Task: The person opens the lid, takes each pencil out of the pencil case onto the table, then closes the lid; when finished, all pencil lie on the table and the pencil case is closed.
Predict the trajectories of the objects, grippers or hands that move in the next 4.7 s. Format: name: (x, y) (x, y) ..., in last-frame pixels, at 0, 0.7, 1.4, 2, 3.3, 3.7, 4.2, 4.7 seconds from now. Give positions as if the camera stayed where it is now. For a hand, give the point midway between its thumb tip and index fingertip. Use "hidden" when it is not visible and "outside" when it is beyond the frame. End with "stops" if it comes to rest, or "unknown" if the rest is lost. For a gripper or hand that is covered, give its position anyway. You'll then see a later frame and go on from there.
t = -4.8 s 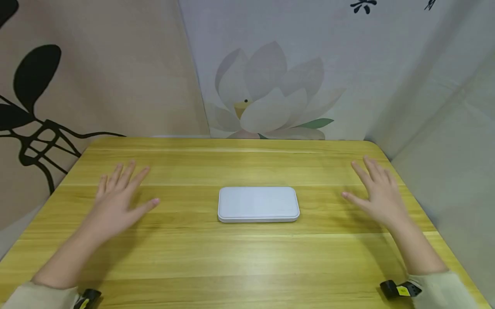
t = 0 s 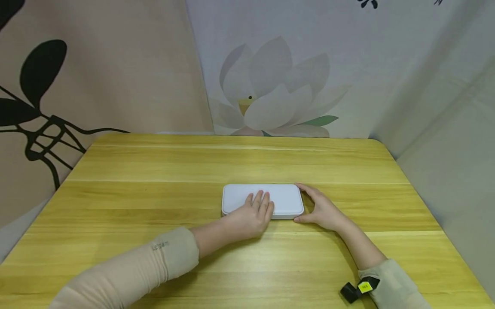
left hand: (266, 210) (264, 210) (263, 207) (253, 208) (245, 205) (241, 201) stops

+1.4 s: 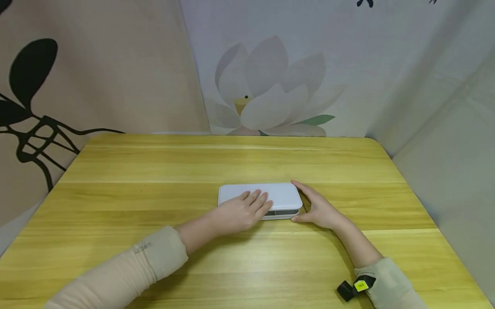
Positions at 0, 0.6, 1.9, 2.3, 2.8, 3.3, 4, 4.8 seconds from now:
left hand: (260, 207) (251, 208) (243, 205) (239, 201) (238, 202) (238, 200) (237, 188) (236, 182)

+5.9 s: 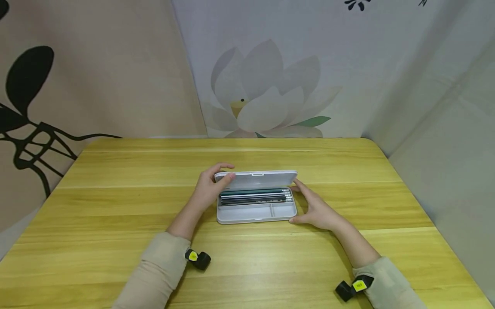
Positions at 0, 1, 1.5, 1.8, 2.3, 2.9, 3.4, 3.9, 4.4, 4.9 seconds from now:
left hand: (230, 170) (225, 155) (226, 158) (228, 161) (231, 163) (233, 165) (233, 164) (226, 162) (225, 174) (223, 194)

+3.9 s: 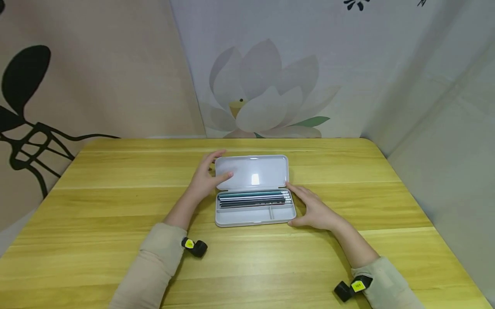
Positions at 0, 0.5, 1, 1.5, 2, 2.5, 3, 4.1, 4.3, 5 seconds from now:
dark striped pencil with white eraser: hidden hidden hidden hidden hidden hidden hidden (255, 198) (252, 197) (235, 189)
left hand: (225, 162) (224, 175) (222, 194) (224, 201) (226, 201) (226, 201) (226, 201) (227, 200) (226, 199) (213, 194)

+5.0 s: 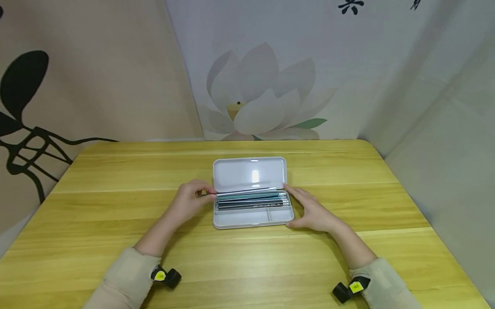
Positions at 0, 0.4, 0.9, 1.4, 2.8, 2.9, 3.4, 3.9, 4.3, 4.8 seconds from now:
dark striped pencil with white eraser: (234, 191) (217, 196) (196, 198) (171, 198) (162, 203) stops
left hand: (211, 196) (193, 198) (169, 200) (145, 200) (135, 202) (136, 202) (138, 198) (156, 192) (178, 195) (201, 202)

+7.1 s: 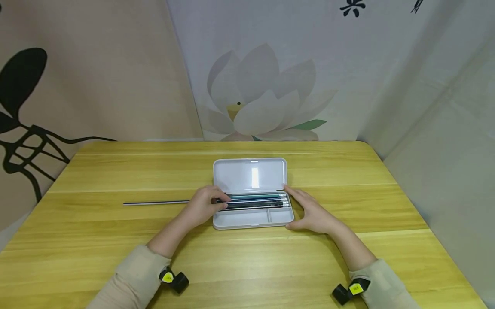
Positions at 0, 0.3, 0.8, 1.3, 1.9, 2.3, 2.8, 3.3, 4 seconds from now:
dark striped pencil with white eraser: (252, 202) (247, 200) (231, 201) (212, 206) (183, 209) (167, 211) (158, 211) stops
left hand: (225, 204) (221, 203) (208, 203) (186, 207) (154, 213) (139, 214) (130, 211) (129, 210) (137, 207)

